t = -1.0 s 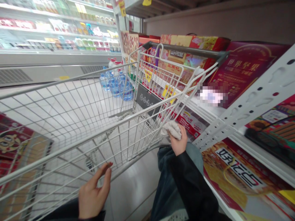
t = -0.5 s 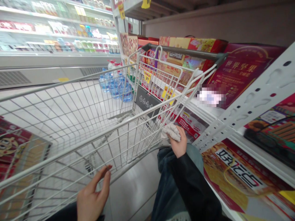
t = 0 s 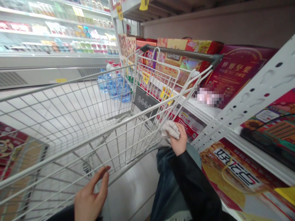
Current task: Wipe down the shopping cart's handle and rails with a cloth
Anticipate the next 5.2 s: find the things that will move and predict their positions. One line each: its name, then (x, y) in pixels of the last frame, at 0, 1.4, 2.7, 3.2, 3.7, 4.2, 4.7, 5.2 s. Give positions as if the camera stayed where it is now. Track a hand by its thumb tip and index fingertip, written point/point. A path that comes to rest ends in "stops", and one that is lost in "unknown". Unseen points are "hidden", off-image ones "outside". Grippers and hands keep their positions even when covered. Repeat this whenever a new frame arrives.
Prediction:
light gray cleaning cloth: (170, 130) (172, 126) (173, 127) (172, 129) (172, 127) (176, 123) (178, 120) (182, 117)
right hand: (170, 130)/(172, 123) (173, 128)/(175, 120) (175, 131)/(176, 121) (172, 131)/(175, 122) (173, 129)/(175, 120) (175, 124)/(178, 116) (176, 123)/(180, 115) (179, 118)/(184, 110)

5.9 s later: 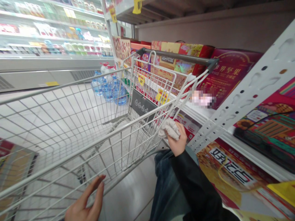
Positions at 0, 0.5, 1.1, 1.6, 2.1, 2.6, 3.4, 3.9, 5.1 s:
light gray cleaning cloth: (169, 129) (167, 130) (168, 130) (171, 125) (170, 125) (160, 137) (163, 129) (164, 130) (155, 137)
right hand: (168, 130)/(171, 123) (167, 132)/(171, 121) (168, 135)/(171, 123) (171, 129)/(175, 117) (170, 128)/(174, 118) (161, 137)/(163, 129) (163, 130)/(166, 120) (164, 131)/(168, 121) (155, 138)/(158, 128)

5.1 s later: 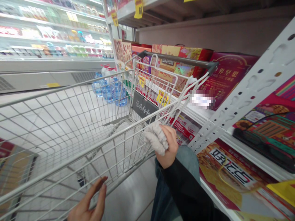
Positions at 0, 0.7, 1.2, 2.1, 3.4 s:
light gray cleaning cloth: (156, 138) (149, 146) (148, 145) (143, 152) (136, 152)
right hand: (156, 138)/(159, 128) (148, 144)/(152, 135) (147, 144)/(151, 133) (143, 150)/(144, 140) (139, 153)/(138, 139)

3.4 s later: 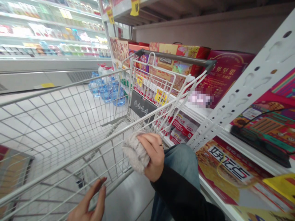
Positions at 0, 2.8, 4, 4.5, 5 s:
light gray cleaning cloth: (136, 152) (120, 175) (113, 182) (115, 183) (117, 180)
left hand: (103, 191)/(103, 180) (99, 196)/(94, 187) (97, 198)/(96, 192) (100, 203)/(101, 197) (99, 204)/(102, 198)
right hand: (138, 153)/(137, 139) (122, 173)/(120, 158) (113, 181)/(111, 165) (116, 180)/(114, 165) (118, 180)/(116, 164)

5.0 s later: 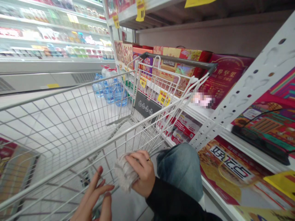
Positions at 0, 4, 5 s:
light gray cleaning cloth: (125, 172) (70, 216) outside
left hand: (109, 193)/(112, 188) outside outside
right hand: (126, 172)/(125, 157) (71, 215)/(62, 198) outside

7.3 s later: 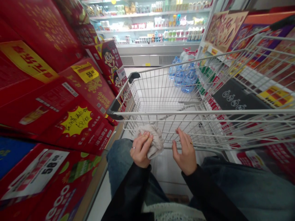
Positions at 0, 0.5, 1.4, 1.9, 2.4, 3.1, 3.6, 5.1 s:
light gray cleaning cloth: (151, 141) (148, 141) (135, 140) (126, 137) (116, 136) (143, 140) (153, 141) (187, 137)
left hand: (150, 142)/(153, 137) (147, 141)/(148, 136) (139, 142)/(132, 136) (131, 139)/(123, 133) (123, 136)/(112, 133) (146, 140)/(137, 135) (155, 141)/(149, 135) (181, 139)/(184, 131)
right hand: (175, 141)/(178, 128) (175, 141)/(178, 128) (177, 138)/(177, 130) (176, 138)/(176, 130) (179, 140)/(176, 130) (180, 141)/(177, 131) (179, 141)/(178, 130) (218, 134)/(233, 124)

